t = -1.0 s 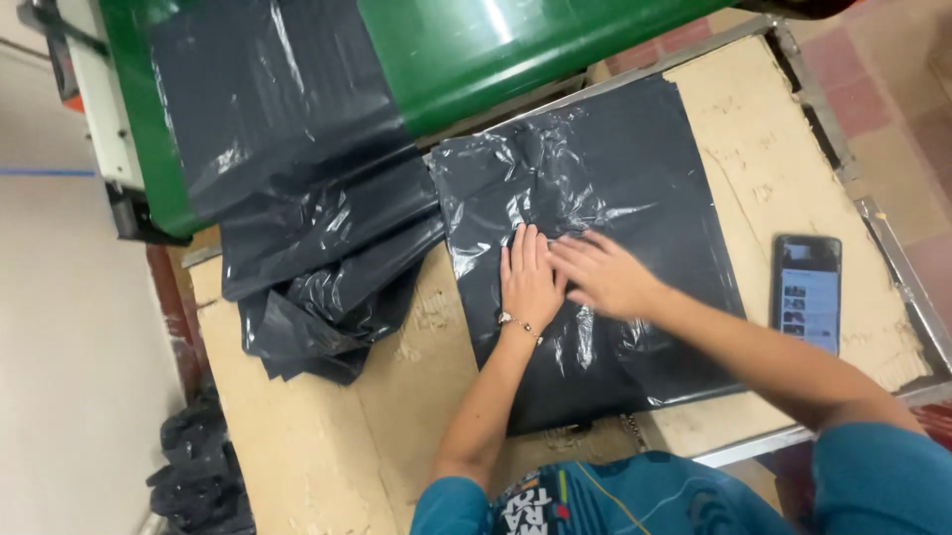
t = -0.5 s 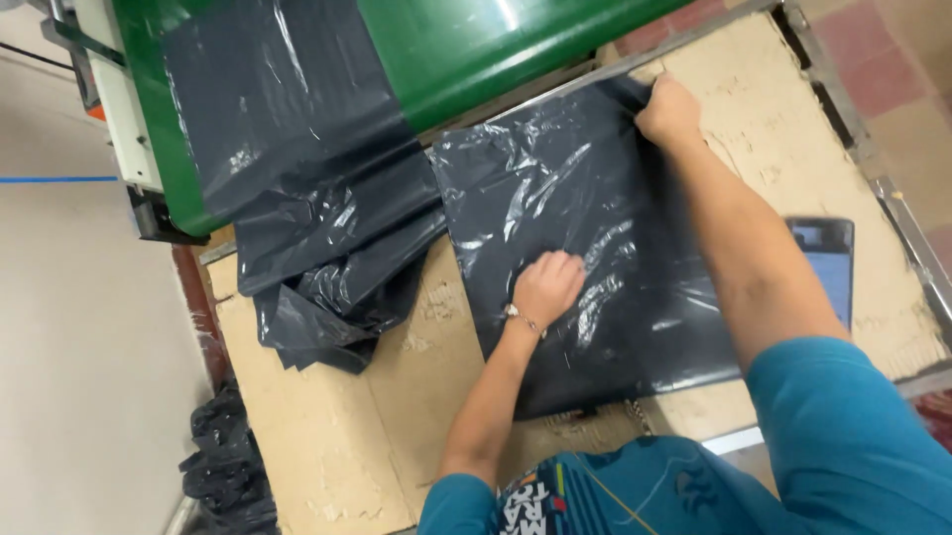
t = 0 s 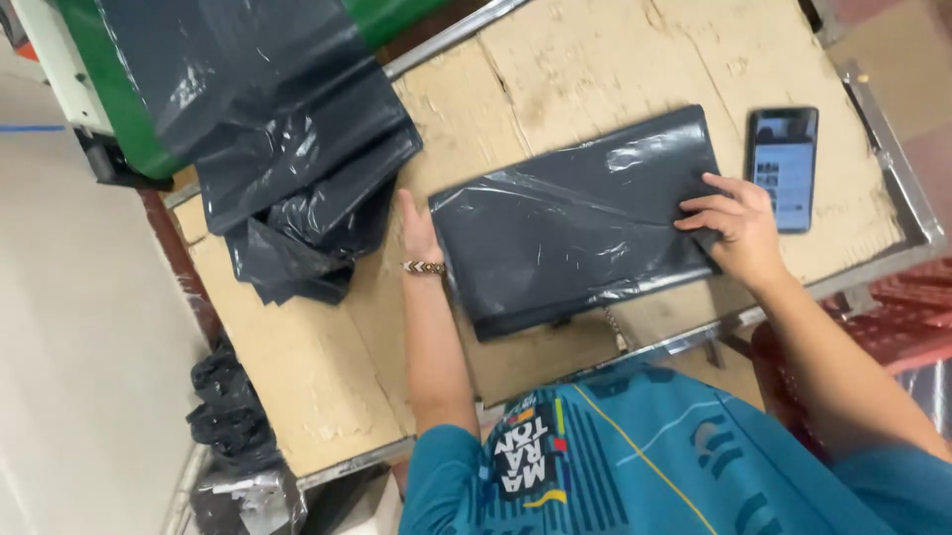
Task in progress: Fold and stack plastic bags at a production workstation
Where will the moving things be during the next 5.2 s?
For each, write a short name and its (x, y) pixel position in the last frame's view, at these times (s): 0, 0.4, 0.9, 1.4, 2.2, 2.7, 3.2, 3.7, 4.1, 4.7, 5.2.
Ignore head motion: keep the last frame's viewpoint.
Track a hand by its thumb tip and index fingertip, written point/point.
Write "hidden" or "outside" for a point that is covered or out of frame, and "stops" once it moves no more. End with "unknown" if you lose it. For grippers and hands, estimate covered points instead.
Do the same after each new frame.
black plastic bag bundle: (573, 220) (588, 231) (594, 228) (622, 249) (624, 266) stops
black plastic bag bundle: (268, 119) (268, 119) (268, 119) (268, 119) (291, 99) (283, 127) (309, 169) (350, 212) (359, 228) (334, 211) (327, 204)
left hand: (405, 192)/(450, 195) (508, 220)/(478, 193) (529, 343)/(510, 312) (523, 240)/(524, 254) (402, 387)/(397, 376) (351, 365)/(357, 360) (369, 300)/(361, 285) (311, 363)/(299, 353) (320, 391)/(300, 384) (363, 402)/(355, 391) (387, 412)/(364, 392)
right hand: (715, 224)/(680, 225) (614, 273)/(614, 209) (569, 294)/(564, 234) (680, 302)/(667, 303) (390, 132)/(404, 133) (372, 218)/(374, 187) (323, 206)/(346, 195) (484, 294)/(492, 276) (493, 283)/(494, 264) (481, 317)/(490, 274) (455, 320)/(445, 294)

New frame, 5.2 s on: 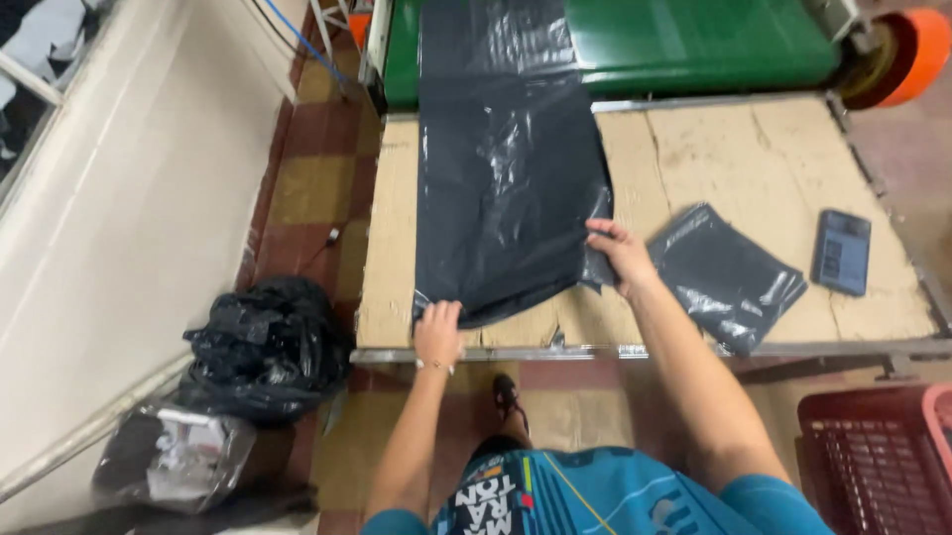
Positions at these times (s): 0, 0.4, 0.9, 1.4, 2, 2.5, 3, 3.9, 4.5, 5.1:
black plastic bag bundle: (506, 156) (532, 286) (512, 177) (518, 181) (523, 191) (517, 202) (510, 221) (520, 241) (538, 277) (561, 265)
left hand: (461, 334)/(459, 300) (378, 439)/(415, 406) (371, 102)/(402, 122) (436, 182)/(427, 194) (437, 289)/(419, 277) (537, 235)/(530, 212) (434, 200)/(466, 213) (499, 273)/(489, 231) (499, 269)/(500, 286) (519, 248)/(508, 240)
right hand: (590, 241)/(589, 222) (690, 390)/(669, 362) (607, 138)/(613, 139) (599, 177)/(616, 175) (614, 281)/(628, 254) (565, 164)/(591, 123) (590, 225)/(590, 219) (540, 232)/(556, 202) (524, 349)/(518, 344) (567, 314)/(559, 312)

